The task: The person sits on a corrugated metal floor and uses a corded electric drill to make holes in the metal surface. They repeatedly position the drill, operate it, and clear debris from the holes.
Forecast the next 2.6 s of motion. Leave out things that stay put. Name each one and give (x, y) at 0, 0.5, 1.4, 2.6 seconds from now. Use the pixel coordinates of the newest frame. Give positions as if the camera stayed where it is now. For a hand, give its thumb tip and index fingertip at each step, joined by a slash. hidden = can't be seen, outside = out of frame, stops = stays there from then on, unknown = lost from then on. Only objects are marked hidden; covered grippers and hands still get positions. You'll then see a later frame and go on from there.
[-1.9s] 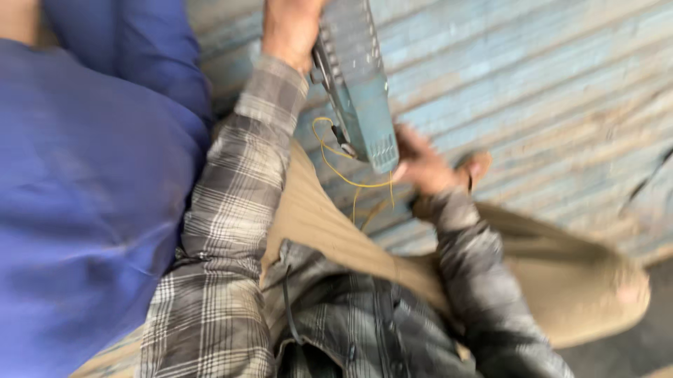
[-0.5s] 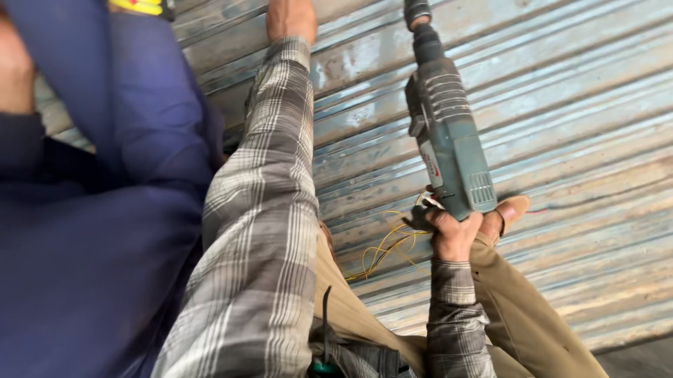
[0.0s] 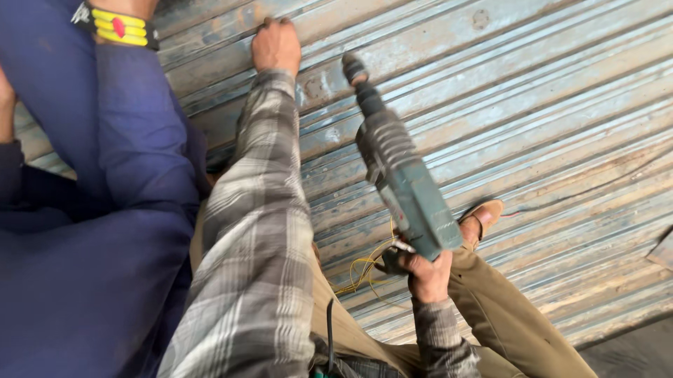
teal and grey corded electric drill: (402, 173) (415, 161) (413, 151) (331, 126)
left hand: (290, 20)/(285, 15) outside outside outside
right hand: (408, 255)/(407, 230) (415, 263)/(424, 221) (416, 264)/(413, 226) (349, 215)/(365, 181)

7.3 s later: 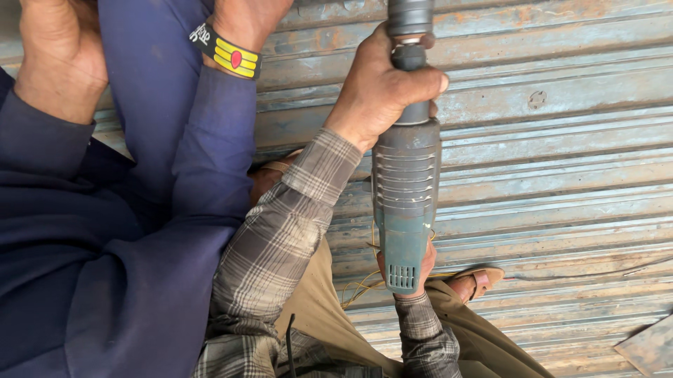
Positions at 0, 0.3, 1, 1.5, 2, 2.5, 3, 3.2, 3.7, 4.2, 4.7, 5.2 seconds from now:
teal and grey corded electric drill: (406, 173) (427, 135) (353, 132) (357, 88) (364, 68) (378, 150) (421, 148) (434, 145) (451, 140) (459, 138) (455, 131) (417, 138)
right hand: (387, 246)/(395, 240) (448, 214)/(444, 200) (362, 205)/(379, 176) (430, 73)/(438, 52) (436, 68)/(441, 60) (445, 46)/(446, 43) (523, 148)/(528, 142) (522, 160)/(524, 165) (572, 151)/(574, 159) (571, 145)/(585, 149) (553, 139)/(555, 139) (435, 190)/(449, 158)

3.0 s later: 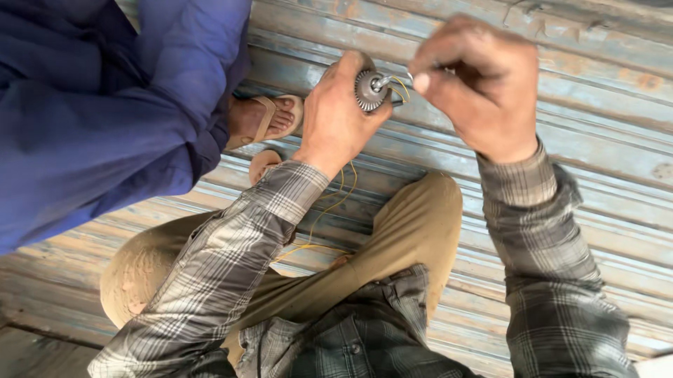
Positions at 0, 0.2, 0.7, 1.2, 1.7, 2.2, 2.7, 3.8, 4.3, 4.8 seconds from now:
teal and grey corded electric drill: (370, 92) (381, 92) (394, 94) (402, 94) (400, 88) (372, 86) (360, 136) (354, 119) (356, 112) (350, 113)
left hand: (386, 97)/(365, 67) (393, 104)/(373, 73) (409, 108)/(389, 71) (415, 111)/(396, 71) (411, 98)/(392, 66) (392, 106)/(374, 62) (431, 62)/(404, 57) outside outside (380, 34)/outside
right hand: (414, 78)/(417, 73) (409, 84)/(405, 84) (443, 88)/(436, 87) (446, 87)/(448, 85) (438, 81)/(433, 73) (387, 158)/(406, 133) (353, 179)/(363, 141) (334, 195)/(357, 181) (335, 194)/(357, 179) (321, 191)/(343, 173)

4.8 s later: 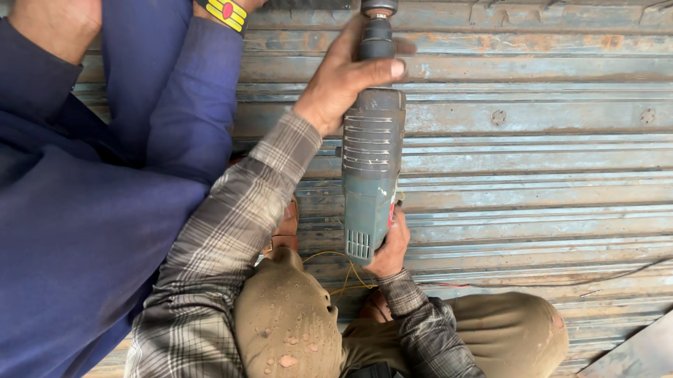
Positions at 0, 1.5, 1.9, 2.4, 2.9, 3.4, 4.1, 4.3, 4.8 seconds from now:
left hand: (395, 67)/(385, 16) (402, 83)/(394, 42) (403, 83)/(394, 40) (404, 81)/(396, 35) (404, 82)/(394, 38) (404, 81)/(394, 34) (406, 82)/(394, 34) (405, 82)/(394, 32) (406, 80)/(393, 28)
right hand: (355, 231)/(373, 207) (385, 220)/(366, 207) (372, 218)/(367, 207) (370, 218)/(366, 203) (359, 228)/(367, 212) stops

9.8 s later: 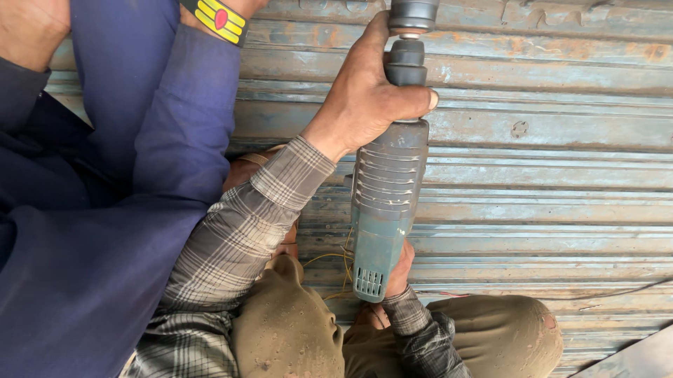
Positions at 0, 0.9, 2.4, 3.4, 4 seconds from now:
right hand: (367, 244)/(374, 232) (366, 246)/(371, 235) (361, 251)/(368, 238) (360, 252)/(367, 237) (361, 258)/(371, 234)

